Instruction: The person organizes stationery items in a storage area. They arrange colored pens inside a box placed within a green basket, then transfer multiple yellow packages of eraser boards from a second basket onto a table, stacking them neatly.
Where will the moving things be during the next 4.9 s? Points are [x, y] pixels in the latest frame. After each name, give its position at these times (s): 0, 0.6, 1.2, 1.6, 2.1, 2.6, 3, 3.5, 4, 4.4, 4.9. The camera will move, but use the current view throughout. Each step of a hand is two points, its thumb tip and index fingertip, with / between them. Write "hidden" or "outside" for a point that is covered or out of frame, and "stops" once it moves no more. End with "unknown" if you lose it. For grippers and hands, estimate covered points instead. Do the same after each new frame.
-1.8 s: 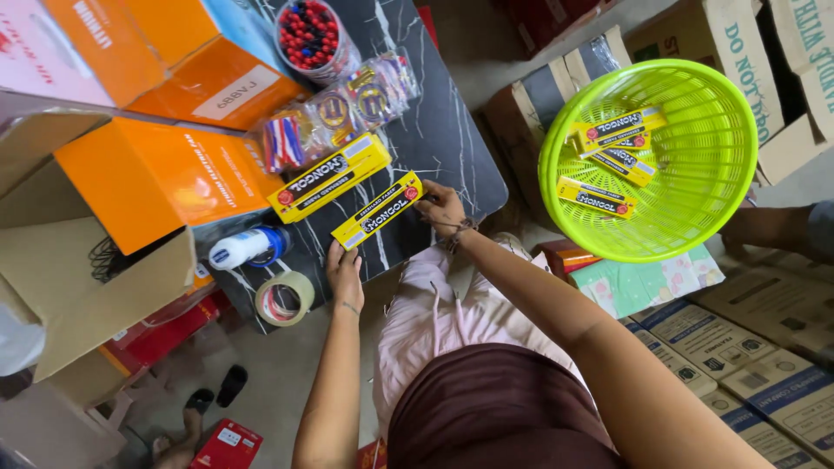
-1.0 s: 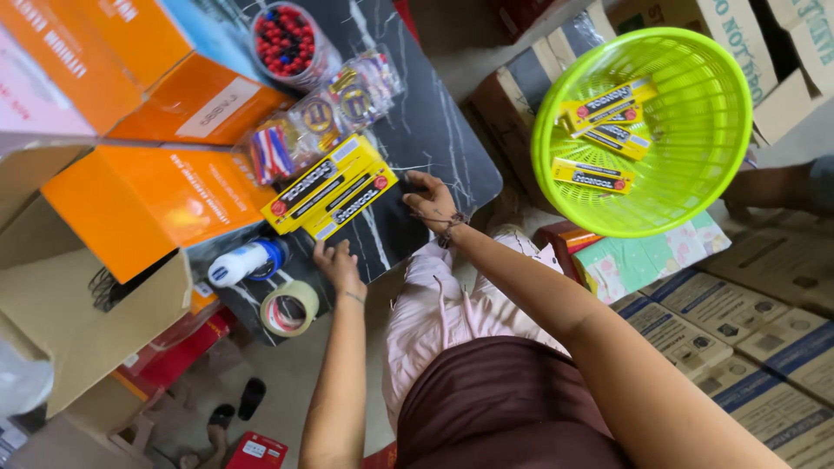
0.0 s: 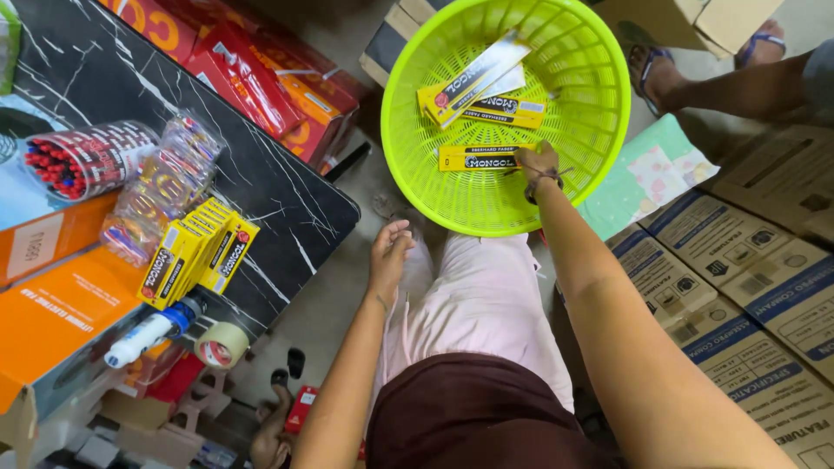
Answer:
yellow Mongol pencil box: [485, 158] [472, 156] [379, 189] [287, 259] [269, 260] [272, 261] [250, 260] stops
yellow Mongol pencil box: [478, 78] [478, 78] [478, 78] [478, 78] [478, 78] [478, 78] [478, 78] [478, 78] [507, 68] [476, 132] [370, 218]
left hand: [407, 237]/[407, 227] [401, 235]/[402, 224] [325, 249]/[318, 232] [243, 317]/[234, 309] [218, 333]/[206, 321] [219, 332]/[203, 324] [275, 302]/[242, 292] [417, 228]/[414, 214] [441, 233]/[438, 219] [437, 216]/[430, 199] [305, 253]/[308, 246]
right hand: [513, 154]/[527, 154] [509, 142]/[519, 130] [407, 166]/[405, 152] [270, 254]/[275, 245] [257, 278]/[244, 246] [255, 279]/[245, 244] [305, 249]/[297, 235] [465, 131]/[469, 127] [459, 83]/[523, 74] [479, 167]/[492, 141] [381, 245]/[364, 200]

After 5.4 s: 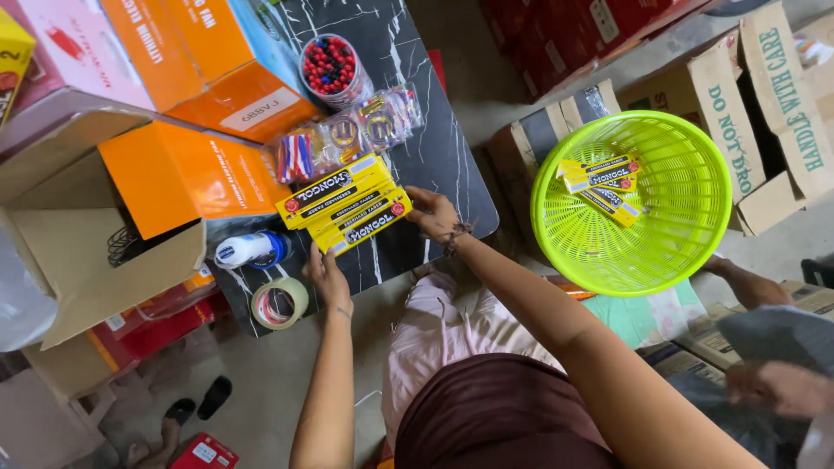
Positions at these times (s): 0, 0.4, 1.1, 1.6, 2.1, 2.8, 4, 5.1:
yellow Mongol pencil box: [365, 221] [350, 226] [314, 221] [314, 221] [314, 221] [314, 221] hidden hidden
yellow Mongol pencil box: [602, 171] [602, 171] [602, 171] [602, 171] [619, 188] [579, 219] [373, 198] [366, 205]
left hand: [328, 252]/[319, 244] [316, 259]/[299, 247] [376, 239]/[348, 221] [523, 242]/[514, 213] [646, 258]/[642, 240] [616, 226]/[603, 221] [344, 239]/[320, 224] [549, 222]/[529, 194]
right hand: [410, 219]/[404, 193] [387, 230]/[386, 195] [447, 207]/[449, 182] [609, 223]/[606, 218] [642, 190]/[636, 197] [626, 233]/[618, 229] [419, 201]/[422, 176] [651, 203]/[651, 200]

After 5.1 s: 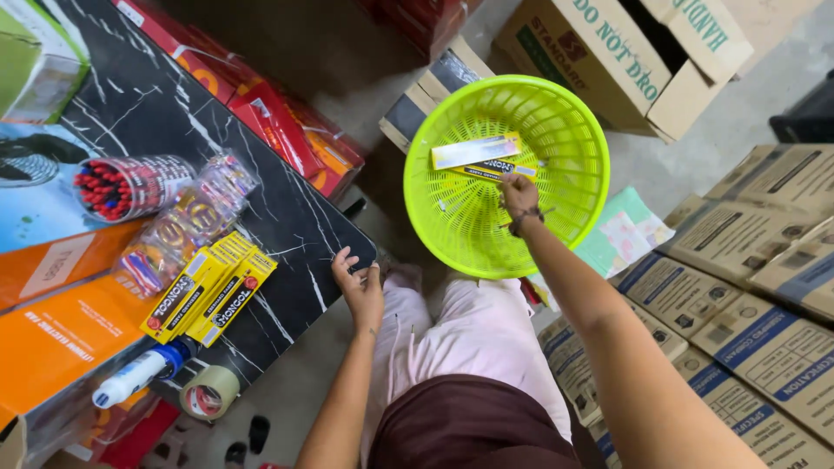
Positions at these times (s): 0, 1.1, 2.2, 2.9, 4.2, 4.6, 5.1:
yellow Mongol pencil box: [476, 151] [479, 206] [246, 274] [240, 284] [240, 284] [240, 284] hidden
yellow Mongol pencil box: [496, 169] [496, 169] [496, 169] [496, 169] [477, 148] [291, 265] [182, 328]
left hand: [376, 267]/[347, 249] [420, 245]/[399, 223] [202, 338]/[178, 336] [260, 336]/[229, 336] [413, 263]/[398, 248] [294, 310]/[294, 297] [203, 338]/[182, 332]
right hand: [500, 181]/[500, 177] [510, 206]/[513, 196] [232, 301]/[233, 257] [381, 235]/[378, 226] [463, 183]/[464, 186] [302, 253]/[303, 230] [223, 289]/[225, 270]

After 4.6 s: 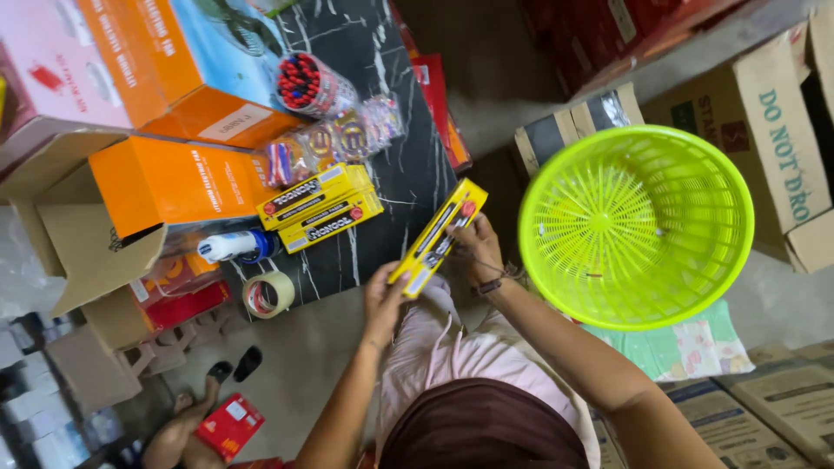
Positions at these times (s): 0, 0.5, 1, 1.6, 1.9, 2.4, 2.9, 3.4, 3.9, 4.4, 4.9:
yellow Mongol pencil box: [438, 238] [321, 239] [313, 257] [293, 279] [246, 291] stops
bagged medal with red, white and blue ribbon: [278, 164] [278, 164] [278, 164] [278, 164] [278, 164] [267, 181] [287, 194] [310, 177] stops
left hand: [406, 275]/[406, 264] [305, 258]/[289, 244] [310, 270]/[278, 253] [306, 284]/[269, 271] [278, 311]/[252, 302] [261, 347]/[244, 341] [264, 287]/[247, 276] [262, 278]/[250, 266] [278, 272]/[269, 260] [283, 278]/[274, 269] [280, 269]/[275, 253]
right hand: [449, 233]/[456, 216] [361, 228]/[368, 214] [366, 232]/[383, 197] [371, 247]/[369, 219] [311, 227]/[299, 204] [251, 224]/[220, 172] [276, 225]/[243, 176] [288, 203]/[252, 162] [282, 218]/[255, 166] [276, 217]/[255, 167] [280, 194]/[271, 182]

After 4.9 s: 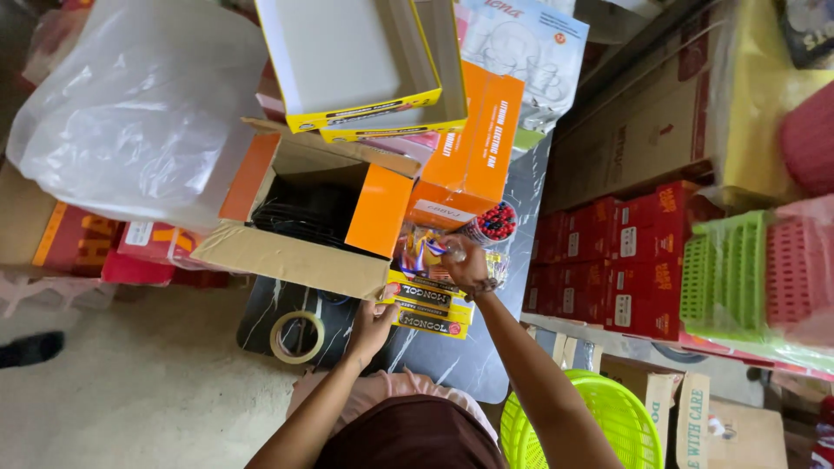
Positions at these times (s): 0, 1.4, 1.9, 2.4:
bagged medal with red, white and blue ribbon: [433, 249] [435, 330] [453, 318] [454, 319]
left hand: [396, 304]/[392, 286] [414, 318]/[418, 302] [450, 315]/[448, 304] [445, 321]/[451, 295]
right hand: [443, 254]/[443, 241] [465, 310]/[438, 292] [461, 313]/[448, 297] [464, 307]/[440, 299]

